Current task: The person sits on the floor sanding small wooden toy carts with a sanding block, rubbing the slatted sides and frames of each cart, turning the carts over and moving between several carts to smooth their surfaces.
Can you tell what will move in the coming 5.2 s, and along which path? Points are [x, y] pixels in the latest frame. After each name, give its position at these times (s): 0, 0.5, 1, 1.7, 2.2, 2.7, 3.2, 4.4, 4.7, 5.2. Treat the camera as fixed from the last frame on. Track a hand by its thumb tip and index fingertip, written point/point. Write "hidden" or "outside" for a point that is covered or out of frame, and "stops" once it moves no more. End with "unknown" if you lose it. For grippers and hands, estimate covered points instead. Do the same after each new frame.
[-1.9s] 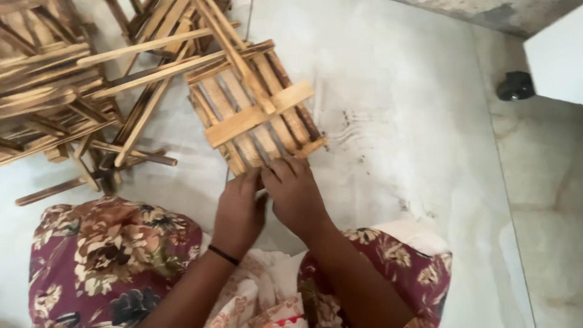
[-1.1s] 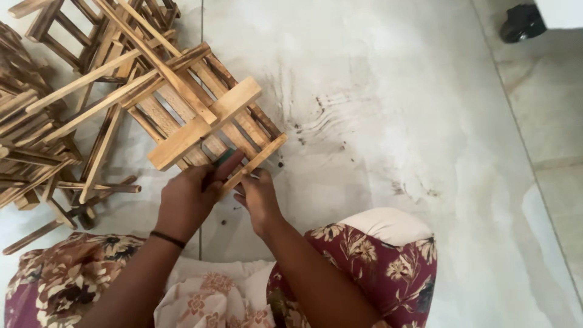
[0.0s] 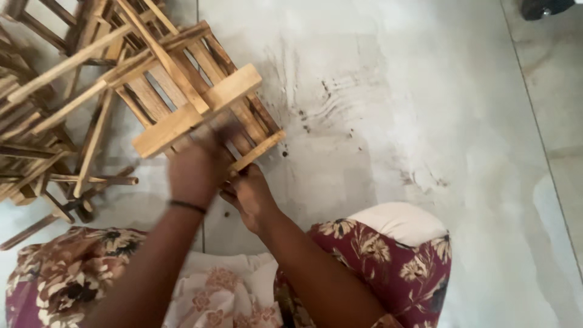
slatted wooden toy cart: [193, 105] [188, 106] [180, 103] [185, 100] [184, 100] [184, 101] [181, 101] [182, 96] stops
maroon sanding block: [221, 133] [211, 140] [206, 139] [251, 134] [263, 126] [211, 134] [194, 134] [206, 125] [213, 111] [214, 108]
left hand: [226, 151]/[222, 149] [207, 148]/[218, 138] [203, 153]/[206, 144] [238, 137]/[242, 131] [244, 128]/[256, 121] [212, 150]/[217, 140] [191, 151]/[195, 143] [210, 136]/[207, 129] [216, 129]/[225, 113] [215, 127]/[220, 116]
right hand: [226, 169]/[225, 161] [219, 168]/[217, 164] [220, 166]/[211, 169] [219, 162]/[217, 155] [216, 160]/[218, 151] [216, 156]/[209, 163] [217, 159]/[210, 164] [215, 154]/[215, 154] [214, 153]/[210, 157] [209, 155]/[206, 157]

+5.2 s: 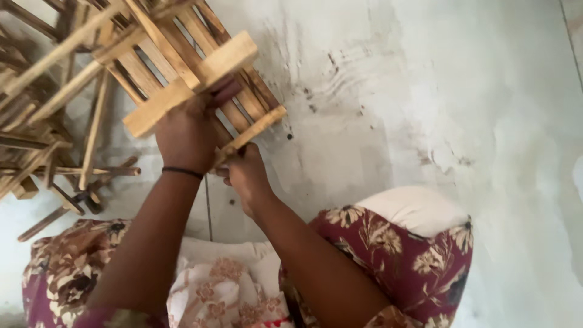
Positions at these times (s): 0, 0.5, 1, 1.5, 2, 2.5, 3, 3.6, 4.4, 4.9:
maroon sanding block: [221, 92] [222, 105] [206, 135] [202, 129] [218, 136] [190, 117] [207, 140] [212, 140] [186, 115] [215, 123]
left hand: [224, 113]/[228, 101] [221, 117]/[224, 108] [196, 136]/[199, 130] [183, 137]/[189, 133] [202, 140]/[201, 126] [199, 136]/[196, 133] [204, 143]/[198, 139] [191, 145]/[191, 142] [182, 123]/[182, 119] [216, 140]/[209, 129]

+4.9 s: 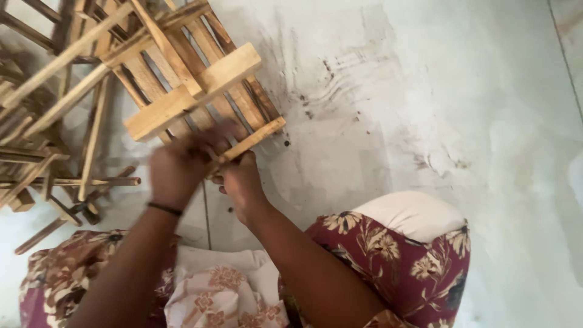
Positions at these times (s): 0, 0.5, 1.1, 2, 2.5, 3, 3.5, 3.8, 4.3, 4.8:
maroon sanding block: [217, 133] [229, 137] [212, 131] [183, 126] [221, 142] [185, 126] [217, 146] [216, 146] [190, 121] [238, 132]
left hand: [218, 149]/[211, 138] [215, 141]/[218, 133] [216, 154]/[201, 138] [173, 134]/[171, 123] [205, 150]/[205, 142] [187, 143]/[187, 136] [199, 150]/[202, 144] [198, 151]/[199, 146] [188, 128]/[191, 127] [216, 131]/[220, 126]
right hand: [216, 156]/[219, 152] [212, 144]/[211, 153] [212, 154]/[217, 155] [214, 155]/[223, 151] [215, 154]/[221, 150] [215, 153]/[223, 153] [215, 154]/[218, 153] [214, 152]/[218, 149] [213, 149]/[224, 146] [212, 146]/[210, 145]

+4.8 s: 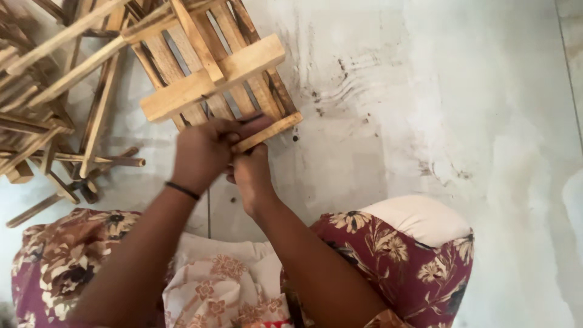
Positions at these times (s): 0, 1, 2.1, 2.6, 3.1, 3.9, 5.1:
maroon sanding block: [252, 124] [224, 120] [201, 108] [234, 132] [201, 107] [221, 118] [231, 114]
left hand: [230, 120]/[234, 115] [224, 131]/[217, 118] [209, 121]/[210, 119] [225, 136]/[219, 127] [211, 114]/[206, 105] [215, 123]/[216, 119] [221, 118]/[228, 111]
right hand: [225, 135]/[223, 135] [224, 140]/[233, 138] [223, 140]/[232, 140] [222, 144]/[225, 136] stops

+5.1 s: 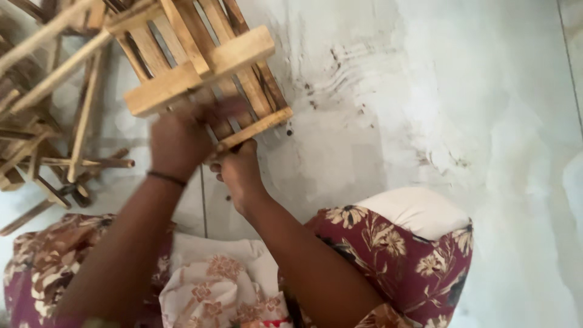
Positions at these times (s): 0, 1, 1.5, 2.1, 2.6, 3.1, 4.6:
maroon sanding block: [225, 108] [243, 77] [266, 105] [229, 120] [190, 106] [208, 132] [197, 101]
left hand: [214, 114]/[222, 106] [238, 85]/[243, 80] [244, 108]/[255, 100] [209, 120]/[212, 113] [184, 121]/[188, 116] [182, 128]/[189, 126] [190, 113]/[195, 108]

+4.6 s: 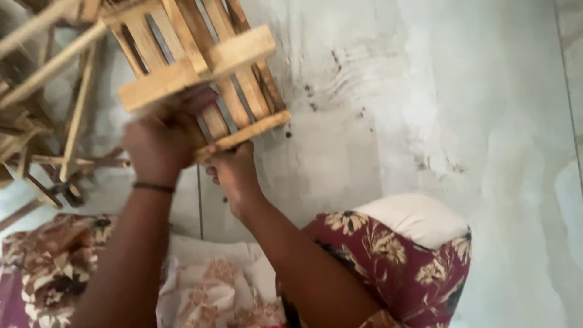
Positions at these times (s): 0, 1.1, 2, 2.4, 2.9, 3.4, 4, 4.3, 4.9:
slatted wooden toy cart: [196, 64] [198, 62] [201, 53] [200, 47] [200, 47] [206, 52] stops
maroon sanding block: [196, 100] [234, 100] [165, 117] [201, 159] [334, 113] [281, 120] [303, 106] [253, 126] [323, 97]
left hand: [189, 112]/[194, 107] [224, 105]/[229, 98] [165, 111]/[169, 103] [197, 163]/[204, 153] [196, 156]/[185, 140] [217, 147]/[217, 135] [213, 152]/[213, 141] [213, 153]/[212, 142] [216, 149]/[213, 138]
right hand: [207, 140]/[220, 138] [212, 140]/[218, 138] [233, 133]/[250, 126] [203, 167]/[195, 157] [325, 133]/[343, 98] [288, 146]/[271, 111] [295, 144]/[285, 106] [267, 158]/[245, 132] [310, 129]/[303, 93]

